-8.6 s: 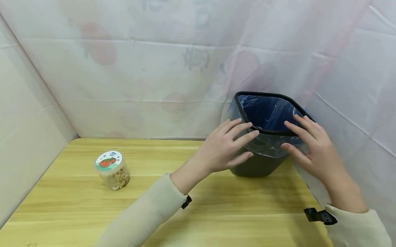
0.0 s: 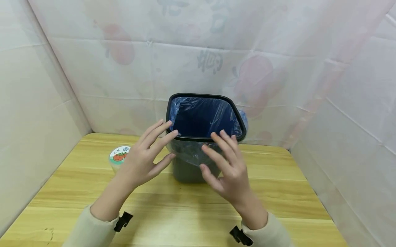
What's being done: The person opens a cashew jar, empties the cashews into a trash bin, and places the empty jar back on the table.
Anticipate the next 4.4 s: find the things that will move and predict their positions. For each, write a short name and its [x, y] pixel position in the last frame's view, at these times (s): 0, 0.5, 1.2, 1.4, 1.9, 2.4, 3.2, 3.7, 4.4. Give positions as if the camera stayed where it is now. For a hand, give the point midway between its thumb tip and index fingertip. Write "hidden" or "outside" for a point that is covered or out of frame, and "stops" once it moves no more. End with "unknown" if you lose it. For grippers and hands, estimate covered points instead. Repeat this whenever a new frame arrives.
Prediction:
clear plastic cashew jar: [116, 169] [116, 169] [116, 169] [116, 169] [132, 170] [136, 169] [158, 185] [175, 194] [198, 197]
round jar lid with printed label: [121, 155] [121, 155] [121, 155] [121, 155] [125, 156] [128, 158] [154, 167] [168, 179] [190, 186]
left hand: [180, 144] [151, 151] [138, 154] [138, 154] [140, 155] [143, 156] [169, 170] [183, 182] [204, 189]
right hand: [208, 157] [169, 186] [140, 178] [138, 173] [133, 165] [135, 165] [162, 177] [174, 189] [189, 195]

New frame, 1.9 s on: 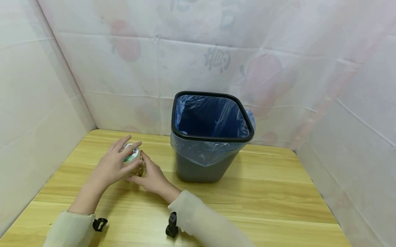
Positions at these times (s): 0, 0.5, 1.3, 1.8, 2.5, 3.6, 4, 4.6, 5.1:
clear plastic cashew jar: [138, 168] [142, 168] [166, 186] [183, 196] [208, 200] [217, 204] [219, 201] [220, 196] [220, 201]
round jar lid with printed label: [131, 154] [134, 156] [161, 167] [176, 179] [200, 188] [207, 194] [208, 190] [207, 185] [215, 195]
left hand: [145, 153] [148, 154] [174, 169] [189, 182] [211, 190] [219, 197] [222, 192] [220, 183] [220, 197]
right hand: [137, 162] [139, 163] [166, 176] [179, 189] [194, 195] [202, 196] [201, 193] [199, 189] [204, 193]

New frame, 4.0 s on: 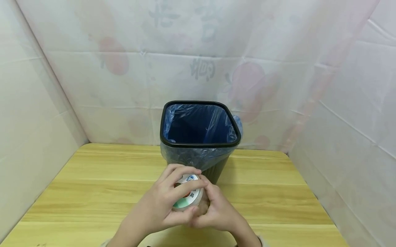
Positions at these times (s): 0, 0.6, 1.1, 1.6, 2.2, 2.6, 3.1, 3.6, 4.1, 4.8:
left hand: [209, 196] [207, 187] [206, 201] [203, 201] [204, 192] [203, 193] [202, 190] [202, 198] [201, 192] [202, 194]
right hand: [191, 199] [189, 195] [194, 199] [195, 198] [193, 196] [196, 194] [197, 193] [198, 196] stops

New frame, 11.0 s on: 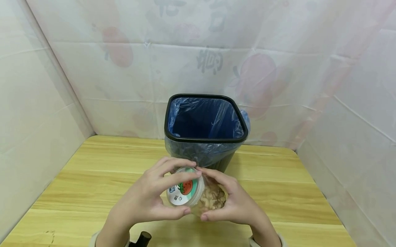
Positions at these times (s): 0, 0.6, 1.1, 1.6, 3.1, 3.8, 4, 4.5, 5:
clear plastic cashew jar: [207, 195] [206, 192] [206, 193] [206, 194] [206, 191] [204, 186] [204, 185] stops
round jar lid with printed label: [184, 187] [182, 184] [183, 186] [183, 186] [178, 182] [164, 175] [162, 173] [158, 170] [155, 166]
left hand: [201, 193] [201, 188] [202, 197] [202, 195] [199, 185] [184, 178] [181, 175] [176, 173] [174, 169]
right hand: [206, 193] [204, 191] [204, 192] [204, 193] [203, 190] [210, 186] [211, 185] [213, 184] [214, 183]

